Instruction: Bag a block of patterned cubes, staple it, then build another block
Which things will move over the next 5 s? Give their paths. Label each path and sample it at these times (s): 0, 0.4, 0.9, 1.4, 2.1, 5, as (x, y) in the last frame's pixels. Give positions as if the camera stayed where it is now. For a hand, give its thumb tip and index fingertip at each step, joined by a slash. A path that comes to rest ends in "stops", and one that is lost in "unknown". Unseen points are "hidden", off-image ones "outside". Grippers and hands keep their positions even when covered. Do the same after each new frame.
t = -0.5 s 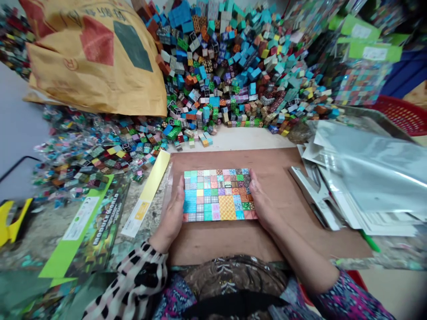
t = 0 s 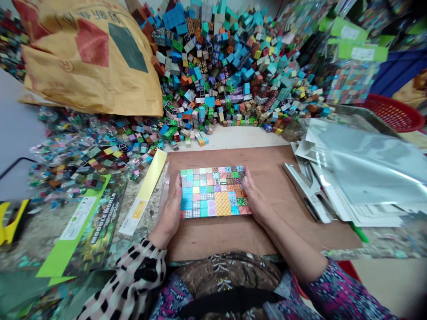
block of patterned cubes: (214, 192) (214, 192) (214, 192) (213, 192) (215, 192) (211, 168)

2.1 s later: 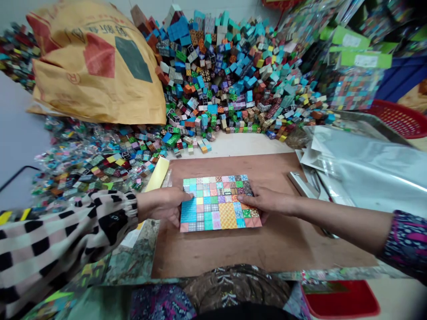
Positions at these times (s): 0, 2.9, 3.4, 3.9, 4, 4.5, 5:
block of patterned cubes: (219, 203) (214, 178) (214, 180) (214, 183) (215, 184) (216, 190) (216, 194)
right hand: (234, 199)/(235, 192) (235, 176)/(237, 157) (237, 181)/(245, 157) (239, 188)/(251, 161) (240, 191)/(251, 163) (244, 203)/(255, 175) (245, 209)/(263, 179)

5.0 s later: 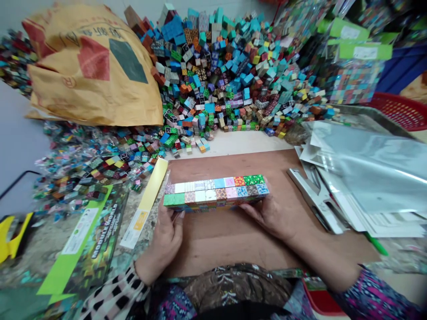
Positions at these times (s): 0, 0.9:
left hand: (182, 214)/(174, 193) (207, 205)/(198, 180)
right hand: (244, 207)/(261, 177) (222, 212)/(221, 172)

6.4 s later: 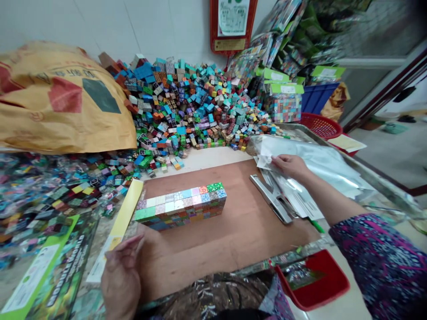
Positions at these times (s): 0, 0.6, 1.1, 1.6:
clear plastic bag: hidden (308, 172) (277, 163) (236, 162)
right hand: (270, 159)/(273, 165) (264, 168)/(268, 163) (247, 173)/(242, 173) (221, 185)/(225, 187)

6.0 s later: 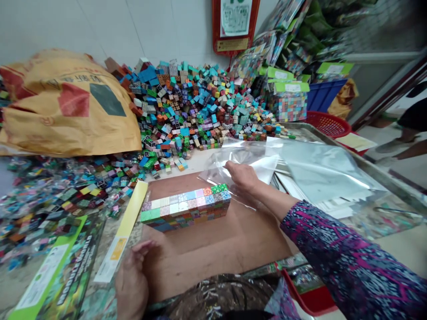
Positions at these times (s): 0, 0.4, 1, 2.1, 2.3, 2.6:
clear plastic bag: (242, 169) (242, 169) (242, 169) (242, 169) (241, 170) (260, 158)
clear plastic bag: (230, 167) (237, 158) (241, 170) (208, 128) (204, 130) (204, 131)
left hand: (128, 250)/(147, 245) (134, 264)/(152, 246) (251, 216)/(276, 206) (194, 105)/(186, 105) (187, 107)/(181, 105) (186, 108)/(180, 108)
right hand: (227, 171)/(227, 168) (247, 151)/(250, 154) (270, 182)/(263, 189) (266, 172)/(274, 166) (262, 170)/(270, 163) (276, 151)/(286, 141)

